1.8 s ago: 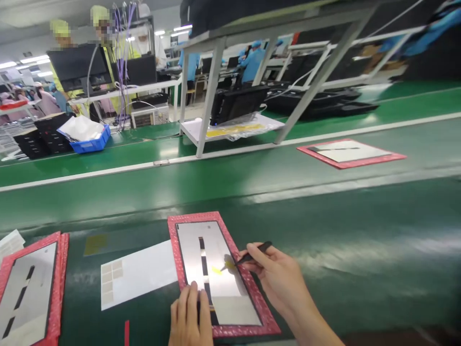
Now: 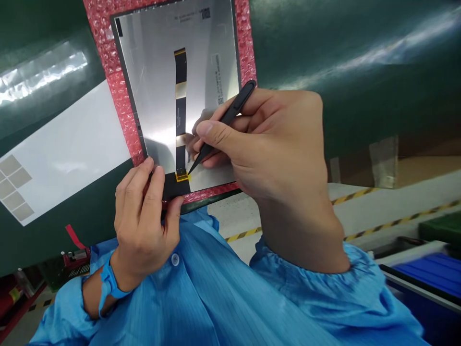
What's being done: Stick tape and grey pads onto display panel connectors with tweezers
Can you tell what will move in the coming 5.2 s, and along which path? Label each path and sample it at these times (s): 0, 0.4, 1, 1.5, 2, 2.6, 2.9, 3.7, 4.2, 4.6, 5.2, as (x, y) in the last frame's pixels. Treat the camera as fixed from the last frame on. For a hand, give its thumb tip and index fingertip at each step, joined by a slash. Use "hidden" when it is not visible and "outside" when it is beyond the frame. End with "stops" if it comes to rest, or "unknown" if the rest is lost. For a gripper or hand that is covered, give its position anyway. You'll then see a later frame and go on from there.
black tweezers: (222, 126) (225, 124) (226, 124) (230, 122) (236, 120) (257, 113) (252, 118) (149, 119) outside outside (1, 156)
display panel on pink bubble wrap: (181, 96) (186, 97) (187, 97) (193, 93) (195, 91) (193, 92) (184, 98) (172, 123) stops
small yellow tape strip: (184, 177) (184, 177) (185, 177) (187, 176) (189, 173) hidden hidden (156, 198) stops
left hand: (175, 195)/(168, 170) (176, 196)/(173, 176) (173, 197)/(181, 184) (174, 198)/(177, 174) (175, 199)/(179, 173) (175, 197)/(192, 171) (174, 198)/(188, 171) (34, 218)/(27, 201) (47, 209)/(21, 185) (51, 208)/(24, 184) (52, 208)/(24, 184)
right hand: (185, 125)/(205, 129) (191, 125)/(205, 131) (179, 119)/(207, 130) (180, 119)/(211, 130) (186, 113)/(219, 132) (221, 103)/(240, 121) (223, 107)/(236, 120) (114, 122)/(137, 124) outside outside/(4, 155) outside/(5, 160)

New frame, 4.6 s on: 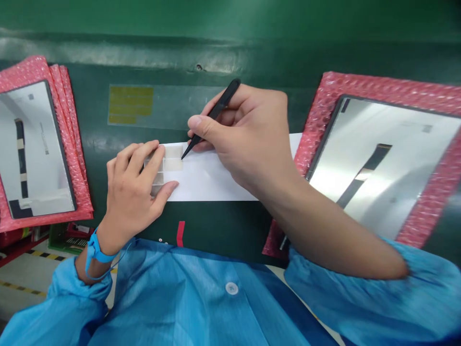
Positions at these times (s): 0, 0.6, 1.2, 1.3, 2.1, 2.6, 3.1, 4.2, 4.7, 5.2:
black tweezers: (211, 118) (204, 123) (454, 129) outside (446, 209) outside (452, 210) (448, 209) (458, 210) (446, 207)
display panel on pink bubble wrap: (378, 173) (378, 173) (378, 173) (378, 173) (415, 160) (421, 160) (428, 163) (436, 163) stops
small grey pad: (173, 164) (173, 165) (314, 179) (366, 206) (337, 233) (347, 234) (342, 234) (338, 233) (332, 231) (323, 229)
left hand: (175, 182)/(166, 150) (175, 182)/(166, 150) (167, 174)/(167, 146) (180, 177)/(185, 152) (296, 234)/(321, 222) (299, 234)/(321, 226) (302, 236)/(323, 227) (304, 236)/(329, 229) (308, 240)/(333, 228) (299, 239)/(328, 226)
right hand: (176, 118)/(203, 123) (168, 128)/(195, 127) (402, 107)/(409, 125) (456, 146)/(458, 160) (387, 190)/(414, 203) (398, 190)/(422, 206) (386, 187)/(416, 205) (383, 187)/(414, 205) (392, 188)/(421, 207) (380, 191)/(420, 203)

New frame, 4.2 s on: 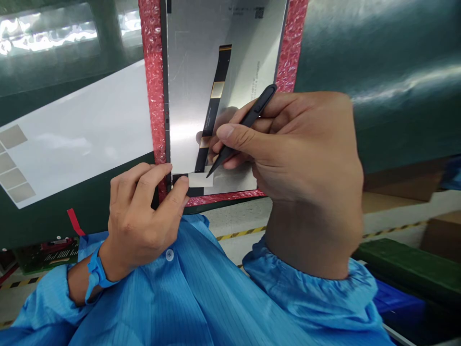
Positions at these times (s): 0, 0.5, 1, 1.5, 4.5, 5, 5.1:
black tweezers: (241, 131) (242, 130) (246, 129) (254, 125) (310, 61) (295, 46) (291, 42)
display panel on pink bubble wrap: (220, 89) (220, 88) (222, 87) (220, 87) outside stops
left hand: (177, 193)/(185, 180) (182, 195)/(190, 178) (179, 197)/(188, 177) (177, 197)/(188, 177) outside outside outside
right hand: (204, 126)/(222, 136) (204, 125)/(226, 135) (213, 129)/(228, 132) (220, 128)/(236, 129) (284, 38)/(280, 57) unknown

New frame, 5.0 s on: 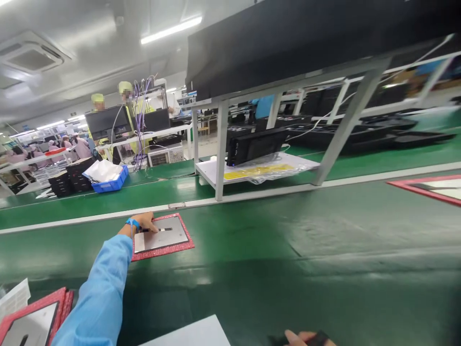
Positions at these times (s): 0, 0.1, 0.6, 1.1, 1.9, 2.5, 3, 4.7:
black tweezers: outside outside (295, 340) hidden hidden (160, 330) (140, 296) outside
display panel on pink bubble wrap: (160, 235) (159, 239) (159, 230) outside outside outside stops
small yellow tape strip: hidden hidden hidden hidden hidden hidden (130, 320) outside
left hand: (158, 225)/(155, 222) (156, 227)/(153, 225) (168, 214)/(162, 216) outside outside (129, 343)/(136, 337) (121, 326)/(127, 314) outside

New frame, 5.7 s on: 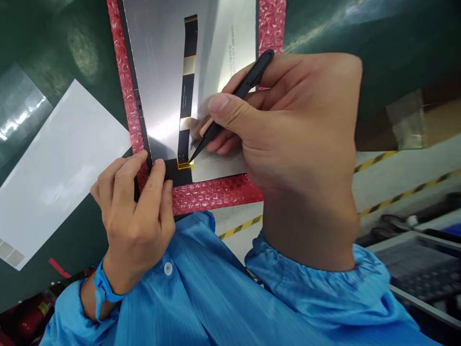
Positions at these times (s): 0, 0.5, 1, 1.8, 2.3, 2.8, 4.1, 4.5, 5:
black tweezers: (231, 106) (233, 104) (235, 103) (250, 96) (246, 101) hidden outside outside outside
display panel on pink bubble wrap: (194, 82) (193, 83) (194, 82) (199, 76) (188, 85) (30, 201) stops
small yellow tape strip: (186, 164) (185, 165) (186, 164) (181, 161) (186, 176) stops
left hand: (161, 186)/(165, 165) (161, 187)/(170, 165) (161, 187)/(173, 167) (176, 190)/(192, 164) (164, 203)/(164, 178) (40, 270)/(16, 259) (38, 241)/(16, 221) (42, 239)/(23, 218) (44, 238)/(22, 217)
right hand: (191, 97)/(217, 106) (191, 98)/(214, 104) (191, 92)/(212, 106) (213, 84)/(238, 94) (220, 82)/(238, 99) unknown

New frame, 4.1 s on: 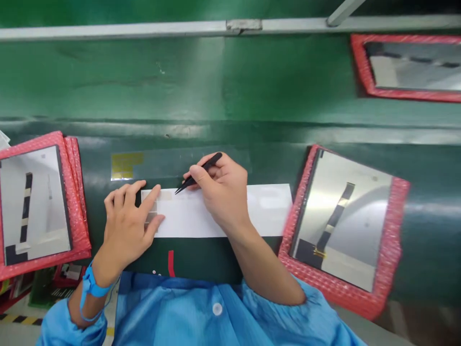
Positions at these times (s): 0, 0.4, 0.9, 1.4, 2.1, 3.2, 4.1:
black tweezers: (199, 173) (195, 171) (186, 171) (321, 175) (433, 234) (424, 234) (448, 240)
display panel on pink bubble wrap: (342, 223) (342, 223) (342, 223) (342, 223) (428, 206) (425, 200) (427, 199)
small grey pad: (167, 195) (167, 195) (167, 197) (261, 204) (362, 247) (341, 247) (340, 245)
left hand: (157, 213)/(157, 189) (161, 215)/(162, 191) (162, 214)/(162, 189) (151, 202)/(150, 184) (319, 246)/(327, 231) (313, 247)/(336, 241) (312, 250)/(334, 241)
right hand: (187, 166)/(197, 169) (182, 164)/(194, 169) (175, 166)/(185, 169) (325, 160)/(310, 167) (409, 211)/(420, 221) (382, 216)/(411, 223) (403, 222)/(436, 233)

